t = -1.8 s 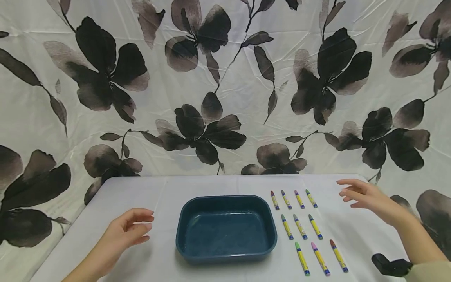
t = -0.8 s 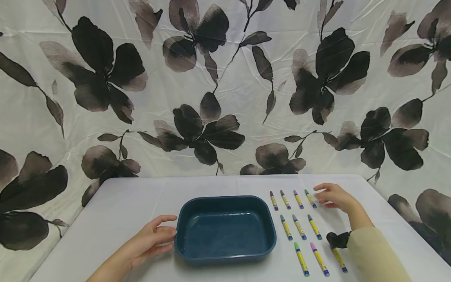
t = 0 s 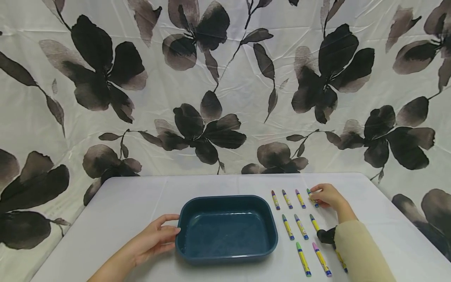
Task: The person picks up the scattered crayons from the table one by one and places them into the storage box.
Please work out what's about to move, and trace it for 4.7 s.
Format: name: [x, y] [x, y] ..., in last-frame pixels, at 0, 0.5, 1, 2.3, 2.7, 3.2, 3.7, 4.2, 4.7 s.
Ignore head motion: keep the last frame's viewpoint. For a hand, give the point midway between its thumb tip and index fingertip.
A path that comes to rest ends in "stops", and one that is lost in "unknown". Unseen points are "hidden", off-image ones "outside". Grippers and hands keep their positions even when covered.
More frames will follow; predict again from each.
dark green crayon: [313, 198] [313, 198] [314, 196] [303, 187] [296, 185] [287, 186] [276, 189] [266, 189] [251, 191]
right hand: [303, 194] [303, 195] [304, 192] [293, 183] [286, 181] [277, 181] [268, 184] [259, 184] [244, 187]

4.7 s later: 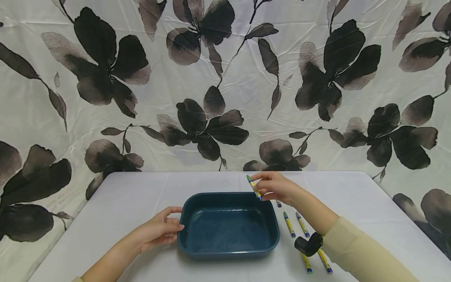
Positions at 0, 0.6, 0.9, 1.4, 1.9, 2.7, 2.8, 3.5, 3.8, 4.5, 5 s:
dark green crayon: [254, 188] [237, 196] [232, 202] [223, 214] [213, 226] [195, 231] stops
right hand: [246, 183] [230, 191] [223, 197] [214, 208] [205, 221] [201, 221] [202, 220] [210, 205] [214, 203] [233, 196] [241, 197]

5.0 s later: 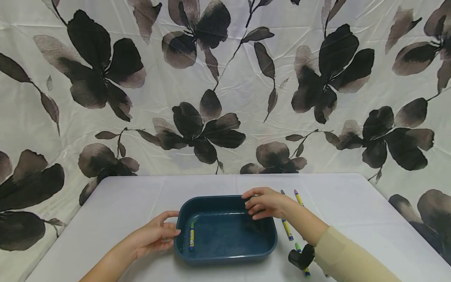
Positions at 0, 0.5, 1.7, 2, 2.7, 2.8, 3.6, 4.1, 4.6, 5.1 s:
right hand: [238, 200] [247, 199] [269, 194] [276, 190] [293, 188] [294, 188] [293, 195] stops

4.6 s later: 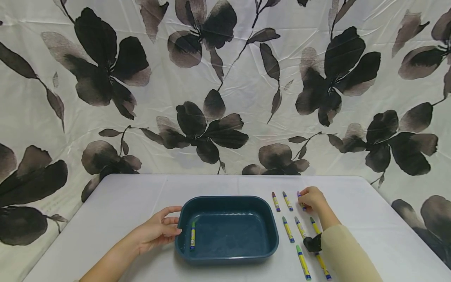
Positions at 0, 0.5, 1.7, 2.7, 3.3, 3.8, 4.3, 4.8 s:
purple crayon: [302, 201] [302, 199] [294, 194] [276, 196] [263, 201] [245, 208] [233, 216] [222, 223]
right hand: [292, 198] [293, 197] [284, 191] [267, 191] [253, 195] [236, 202] [224, 210] [213, 217]

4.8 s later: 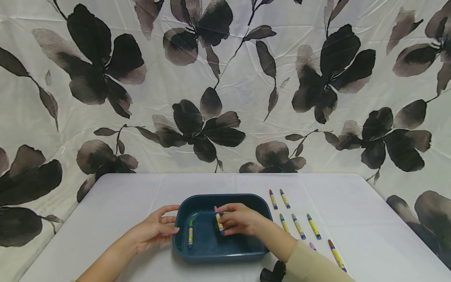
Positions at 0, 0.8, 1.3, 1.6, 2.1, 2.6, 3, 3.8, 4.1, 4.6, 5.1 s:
purple crayon: [219, 221] [213, 226] [192, 235] stops
right hand: [210, 215] [205, 220] [209, 215] [218, 206] [243, 191] [264, 185] [273, 185] [280, 191] [280, 192] [275, 194] [275, 195]

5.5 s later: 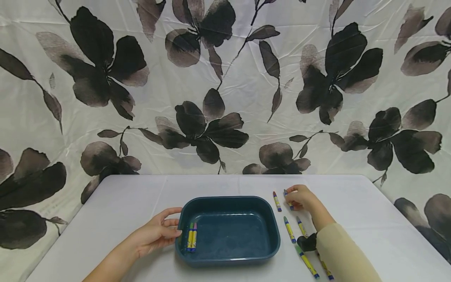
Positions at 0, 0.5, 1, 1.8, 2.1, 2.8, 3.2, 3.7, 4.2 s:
gray crayon: [288, 200] [286, 196] [283, 194] [274, 194] [273, 195] [259, 198] [250, 203] [239, 214] [230, 226]
right hand: [279, 195] [277, 192] [274, 189] [266, 189] [263, 189] [250, 193] [240, 196] [229, 207] [221, 220]

